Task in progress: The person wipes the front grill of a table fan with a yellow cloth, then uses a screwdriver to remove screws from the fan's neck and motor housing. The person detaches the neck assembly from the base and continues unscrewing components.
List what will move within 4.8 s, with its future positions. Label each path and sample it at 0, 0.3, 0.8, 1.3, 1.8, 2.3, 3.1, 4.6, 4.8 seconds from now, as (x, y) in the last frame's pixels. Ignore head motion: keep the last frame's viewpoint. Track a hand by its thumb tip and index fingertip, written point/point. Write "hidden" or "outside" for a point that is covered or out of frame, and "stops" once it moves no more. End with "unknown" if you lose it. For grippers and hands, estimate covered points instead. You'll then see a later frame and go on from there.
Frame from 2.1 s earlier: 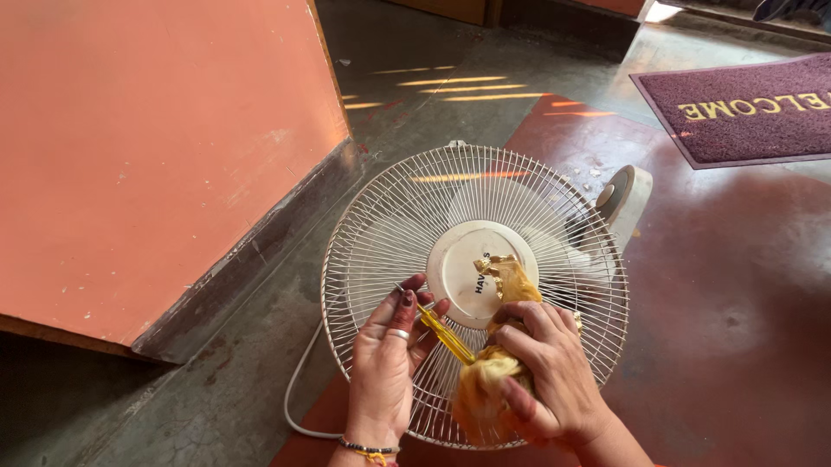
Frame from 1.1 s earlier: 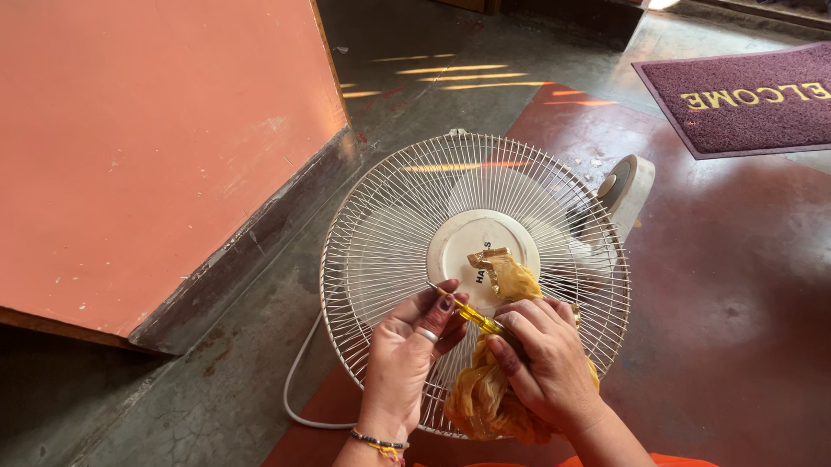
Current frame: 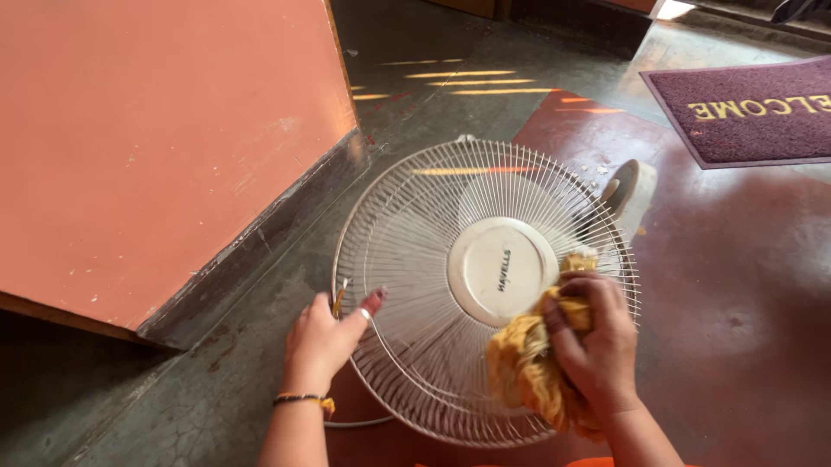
white table fan: (487, 288) (506, 306) (503, 309) (500, 308) (505, 307) (506, 308) (519, 304) (529, 312) (534, 311)
yellow cloth: (543, 353) (587, 326) (456, 378) (626, 309) (450, 358) (572, 305) (523, 308) (653, 273) (539, 272)
yellow-handled screwdriver: (339, 301) (364, 367) (353, 342) (344, 320) (335, 300) hidden hidden hidden hidden
left hand: (377, 302)/(333, 308) (399, 398)/(352, 406) (391, 361)/(379, 344) (394, 305)/(331, 286) (375, 292)/(329, 283) (320, 308)/(298, 276) (405, 293)/(372, 286) (439, 358)/(370, 315) (429, 363)/(366, 320)
right hand: (546, 304)/(564, 292) (637, 269)/(644, 261) (440, 418)/(421, 383) (655, 272)/(681, 246) (457, 376)/(448, 339) (593, 299)/(607, 258) (551, 287)/(535, 282) (650, 282)/(682, 252) (535, 295)/(533, 287)

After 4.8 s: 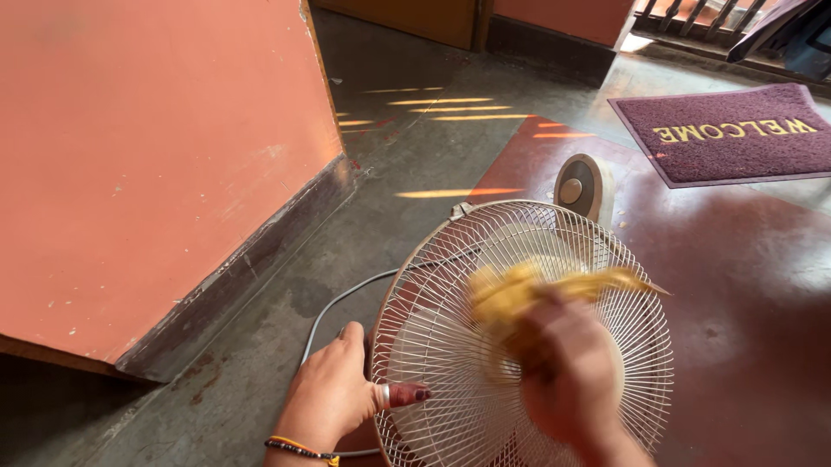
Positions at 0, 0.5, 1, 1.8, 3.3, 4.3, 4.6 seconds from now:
white table fan: (522, 344) (517, 342) (528, 342) (526, 336) (508, 334) (474, 333) (485, 331)
yellow cloth: (526, 307) (610, 296) (449, 346) (513, 299) (635, 324) (624, 320) (583, 319)
left hand: (419, 401)/(354, 357) (428, 395)/(372, 312) (411, 400)/(384, 310) (429, 397)/(387, 335) (391, 340)/(346, 300) (365, 338)/(312, 351) (376, 346)/(330, 357)
right hand: (522, 330)/(520, 323) (619, 304)/(632, 271) (463, 398)/(443, 378) (531, 341)/(513, 298) (635, 347)/(650, 307) (620, 361)/(643, 324) (596, 348)/(613, 310)

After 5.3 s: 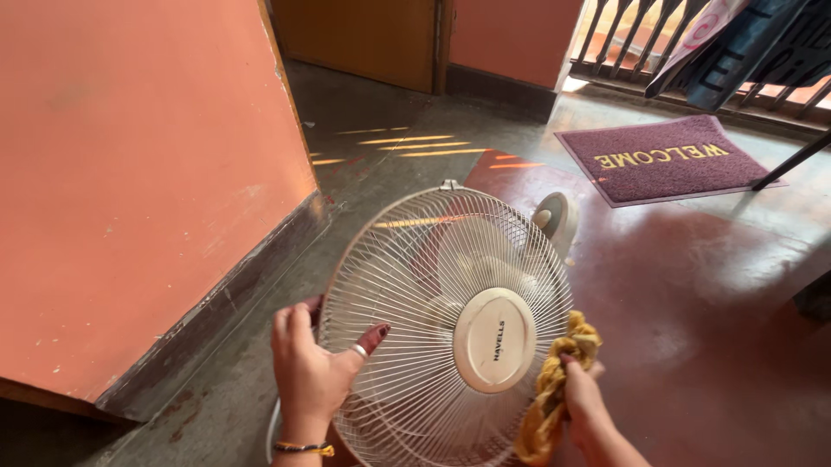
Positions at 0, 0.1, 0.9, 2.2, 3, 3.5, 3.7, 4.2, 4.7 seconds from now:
white table fan: (451, 324) (439, 322) (492, 294) (523, 326) (624, 327) (558, 346) (529, 348) (484, 376) (479, 382)
yellow cloth: (558, 383) (542, 389) (540, 367) (567, 241) (792, 301) (693, 408) (633, 430) (649, 387) (474, 369)
left hand: (386, 327)/(322, 301) (388, 327)/(319, 291) (507, 377)/(462, 242) outside/(449, 287) (572, 451)/(567, 337) (449, 394)/(422, 296) (378, 333)/(368, 303) (351, 330)/(368, 322) (326, 337)/(339, 308)
right hand: (568, 358)/(577, 363) (550, 359)/(535, 365) (557, 347)/(527, 343) (556, 276)/(590, 225) (803, 328)/(807, 305) (670, 438)/(737, 343) (629, 462)/(660, 382) (681, 398)/(675, 356) (499, 384)/(458, 338)

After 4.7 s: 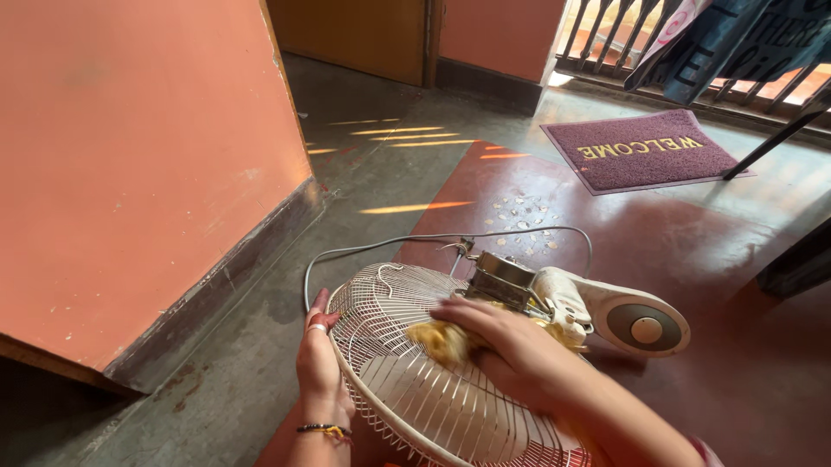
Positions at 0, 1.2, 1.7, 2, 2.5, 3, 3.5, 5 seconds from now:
white table fan: (461, 357) (468, 359) (460, 354) (471, 351) (475, 349) (475, 352) (478, 352) (460, 319)
yellow cloth: (454, 340) (393, 274) (467, 347) (576, 364) (560, 296) (594, 375) (491, 379) (510, 368)
left hand: (318, 316)/(329, 290) (340, 310)/(345, 277) (331, 311)/(347, 284) (327, 308)/(341, 278) (326, 301)/(348, 294) (325, 302)/(348, 296) (325, 306)/(349, 292) (334, 334)/(328, 321)
right hand: (477, 353)/(440, 312) (383, 263)/(390, 242) (511, 402)/(490, 356) (618, 400)/(605, 366) (581, 336)/(577, 299) (626, 408)/(612, 367) (500, 429)/(494, 390) (517, 372)/(524, 352)

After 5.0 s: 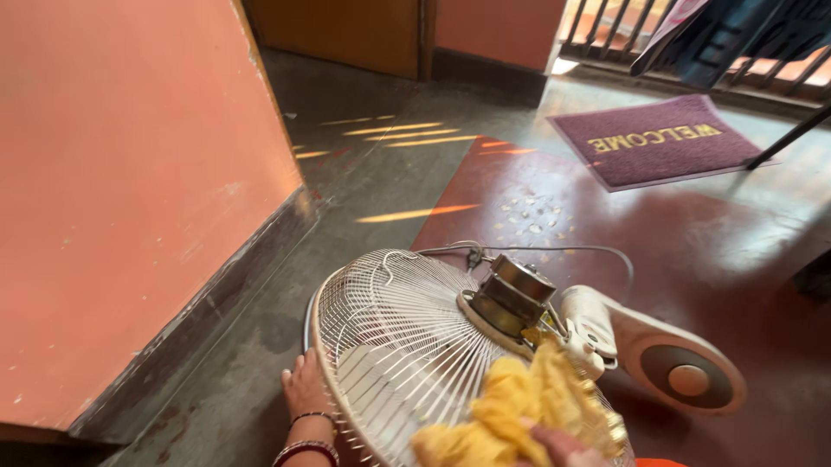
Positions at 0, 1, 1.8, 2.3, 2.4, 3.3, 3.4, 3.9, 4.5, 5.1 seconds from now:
white table fan: (465, 357) (447, 396) (440, 402) (423, 409) (422, 414) (427, 407) (429, 407) (428, 401) (430, 380) (433, 383)
yellow cloth: (526, 415) outside (482, 300) (404, 367) (400, 370) (557, 364) (549, 370) (608, 401) (685, 365) (685, 365)
yellow-handled screwdriver: hidden (325, 328) (353, 361) (342, 337) (352, 337) (388, 335) (391, 335) (414, 345) (487, 378) (580, 309)
left hand: (326, 372)/(319, 357) (315, 343)/(338, 341) (369, 369)/(385, 382) (376, 347)/(357, 351) (379, 354)/(358, 352) (437, 368)/(388, 356) (436, 369)/(390, 358) (437, 364)/(400, 339) (472, 406)/(457, 368) (505, 416)/(481, 337)
right hand: (534, 418)/(541, 397) outside (473, 298)/(479, 292) (410, 376)/(417, 339) (406, 384)/(407, 346) (543, 369)/(546, 340) (515, 399)/(529, 353) (623, 439)/(621, 418) (481, 401)/(476, 388) (584, 321)/(568, 310)

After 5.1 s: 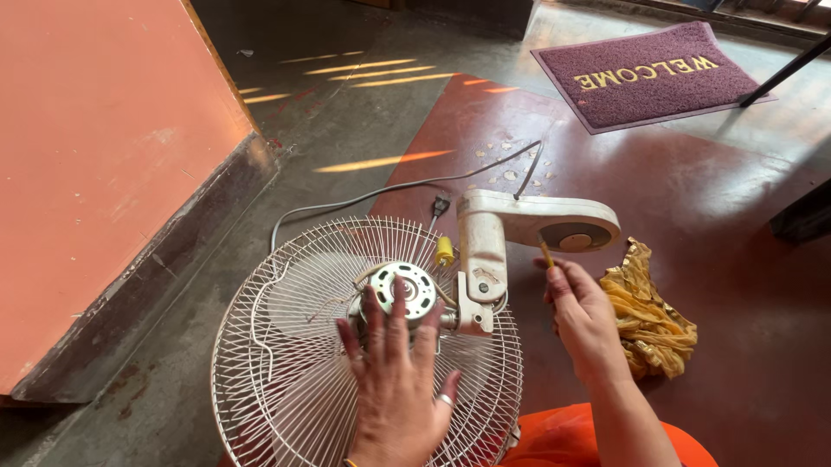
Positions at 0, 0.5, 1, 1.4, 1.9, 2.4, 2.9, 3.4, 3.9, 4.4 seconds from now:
yellow-handled screwdriver: (548, 257) (518, 297) (532, 301) (517, 311) (515, 311) (508, 309) (508, 305) (517, 304) (507, 309) (502, 310)
left hand: (459, 371)/(431, 292) (443, 362)/(439, 319) (442, 363)/(442, 305) (442, 372)/(446, 312) (443, 374)/(445, 319) (444, 375)/(446, 320) (472, 355)/(481, 316) (489, 327)/(487, 326) (485, 317)/(487, 326) (466, 354)/(456, 308)
right hand: (550, 270)/(537, 259) (519, 307)/(527, 292) (546, 290)/(534, 293) (526, 303)/(519, 301) (516, 309)/(515, 304) (490, 300)/(517, 316) (489, 300)/(513, 314) (500, 315)/(496, 277) (513, 313)/(509, 289) (500, 310)/(508, 292)

